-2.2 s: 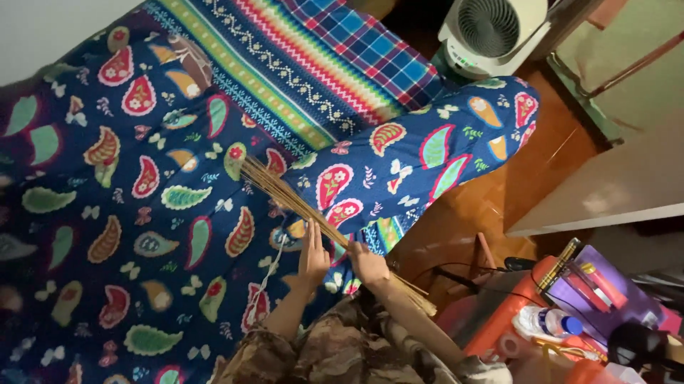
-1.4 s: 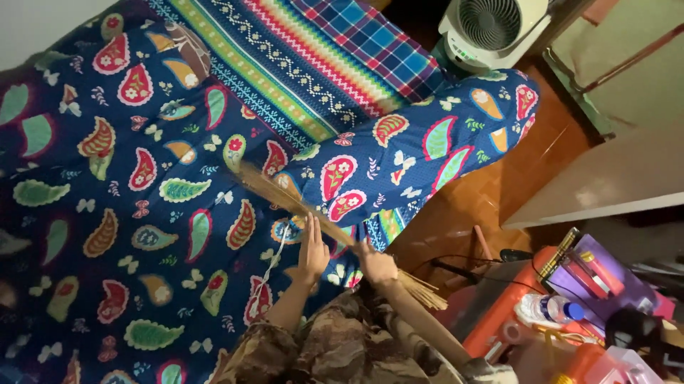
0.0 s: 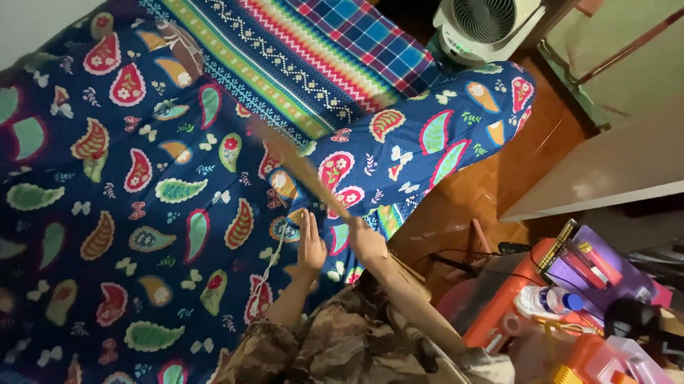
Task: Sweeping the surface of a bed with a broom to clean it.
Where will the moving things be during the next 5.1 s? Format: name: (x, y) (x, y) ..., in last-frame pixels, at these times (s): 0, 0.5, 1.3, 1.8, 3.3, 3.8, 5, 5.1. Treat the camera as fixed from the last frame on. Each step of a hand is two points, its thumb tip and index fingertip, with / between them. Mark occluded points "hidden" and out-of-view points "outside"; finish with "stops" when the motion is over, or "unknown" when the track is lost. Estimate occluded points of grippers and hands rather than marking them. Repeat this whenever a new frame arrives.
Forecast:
stick broom: (332, 205) (408, 192) (399, 186) (399, 193) (429, 197) (393, 183) (496, 165) (507, 178)
left hand: (318, 238)/(312, 210) (312, 240)/(305, 214) (312, 241)/(304, 215) (315, 236)/(310, 208) (351, 225)/(353, 197) (372, 207)/(372, 180) (400, 183)/(406, 160) (400, 187)/(405, 162)
right hand: (350, 230)/(352, 226) (402, 218)/(409, 220) (397, 214)/(404, 213) (401, 220)/(405, 223) (427, 236)/(437, 227) (409, 215)/(412, 208) (492, 184)/(492, 189) (503, 184)/(500, 190)

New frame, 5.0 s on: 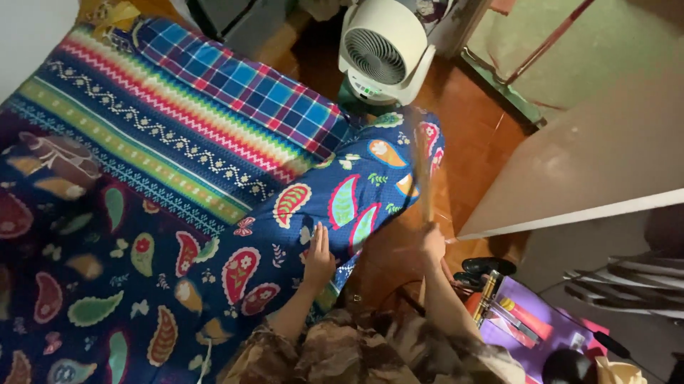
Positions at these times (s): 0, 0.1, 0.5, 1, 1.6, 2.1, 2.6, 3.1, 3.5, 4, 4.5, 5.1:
stick broom: (426, 203) (441, 212) (376, 222) (433, 213) (431, 250) (326, 262) (360, 264) (258, 306) (356, 263) (252, 305) (324, 265) (308, 272)
left hand: (326, 250)/(326, 226) (328, 252)/(327, 227) (328, 256)/(327, 226) (321, 264)/(319, 237) (308, 283)/(307, 256) (290, 306)/(282, 279) (269, 328)/(257, 300) (254, 342)/(238, 315) (248, 342)/(236, 316) (248, 345)/(232, 317) (267, 332)/(247, 308) (255, 332)/(239, 305)
right hand: (425, 225)/(428, 227) (438, 220)/(438, 224) (388, 246)/(393, 240) (424, 237)/(435, 232) (422, 259)/(425, 266) (340, 290)/(346, 287) (363, 297)/(369, 299) (287, 330)/(291, 321) (358, 297)/(365, 300) (275, 323)/(278, 316) (332, 296)/(336, 295) (321, 296)/(329, 291)

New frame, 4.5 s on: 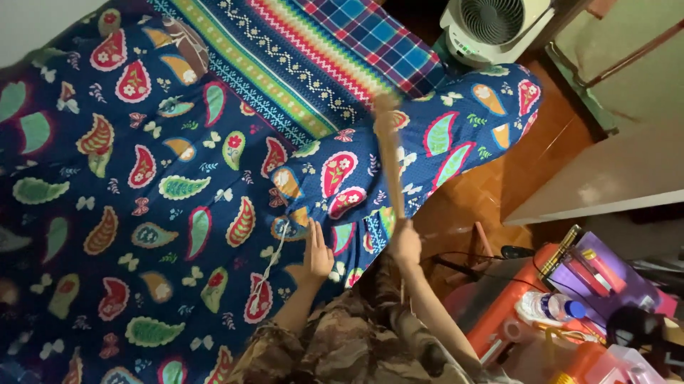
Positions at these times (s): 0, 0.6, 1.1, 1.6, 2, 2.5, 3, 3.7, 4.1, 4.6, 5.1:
stick broom: (397, 197) (386, 196) (341, 207) (458, 202) (381, 203) (475, 182) (412, 175) (421, 170) (502, 165) (469, 169) (466, 171)
left hand: (327, 248)/(317, 219) (319, 244)/(312, 214) (327, 240)/(322, 212) (339, 243)/(336, 215) (358, 229)/(356, 199) (369, 219)/(365, 205) (374, 208)/(376, 180) (393, 192)/(393, 166) (396, 193)/(388, 182) (394, 191)/(396, 165) (396, 195)/(399, 166)
right hand: (400, 225)/(401, 228) (395, 219)/(400, 219) (354, 236)/(361, 237) (448, 230)/(450, 236) (398, 233)/(404, 232) (462, 201)/(465, 208) (432, 202)/(432, 203) (441, 195)/(441, 187) (498, 171)/(498, 180) (467, 202)/(482, 196) (464, 200)/(468, 204)

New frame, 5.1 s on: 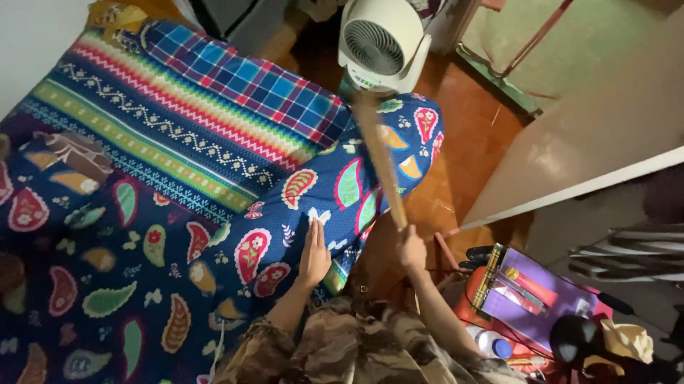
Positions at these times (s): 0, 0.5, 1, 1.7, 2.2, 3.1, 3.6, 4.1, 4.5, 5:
stick broom: (394, 203) (435, 233) (365, 240) (275, 288) (353, 249) (304, 270) (343, 246) (325, 258) (250, 286) (307, 262)
left hand: (328, 249)/(323, 220) (313, 268)/(307, 240) (301, 289)/(293, 261) (277, 313)/(258, 288) (257, 317)/(231, 302) (239, 294)/(239, 305) (211, 290)/(209, 290) (195, 274)/(195, 278) (191, 268)/(192, 271) (186, 259)/(188, 264)
right hand: (399, 232)/(405, 234) (429, 243)/(432, 246) (374, 267)/(381, 268) (310, 308)/(314, 296) (357, 276)/(363, 282) (322, 305)/(327, 302) (343, 280)/(350, 284) (334, 295)/(341, 294) (280, 315)/(283, 308) (314, 294)/(320, 296)

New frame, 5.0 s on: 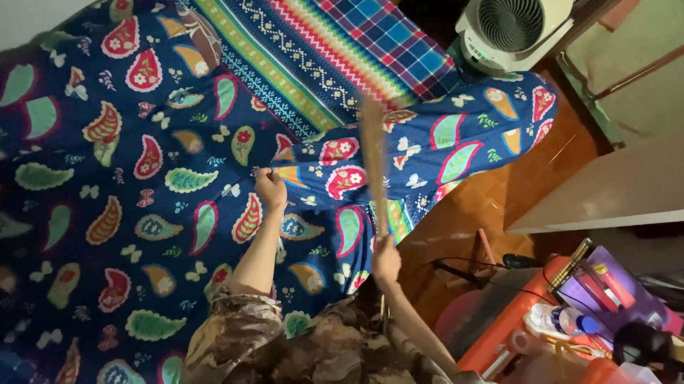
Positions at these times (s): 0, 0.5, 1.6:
stick broom: (381, 208) (374, 205) (351, 211)
left hand: (272, 168)/(272, 173) (318, 225)/(309, 223) (278, 196)/(283, 197)
right hand: (380, 239)/(383, 243) (374, 244)/(378, 247) (358, 248)/(362, 246)

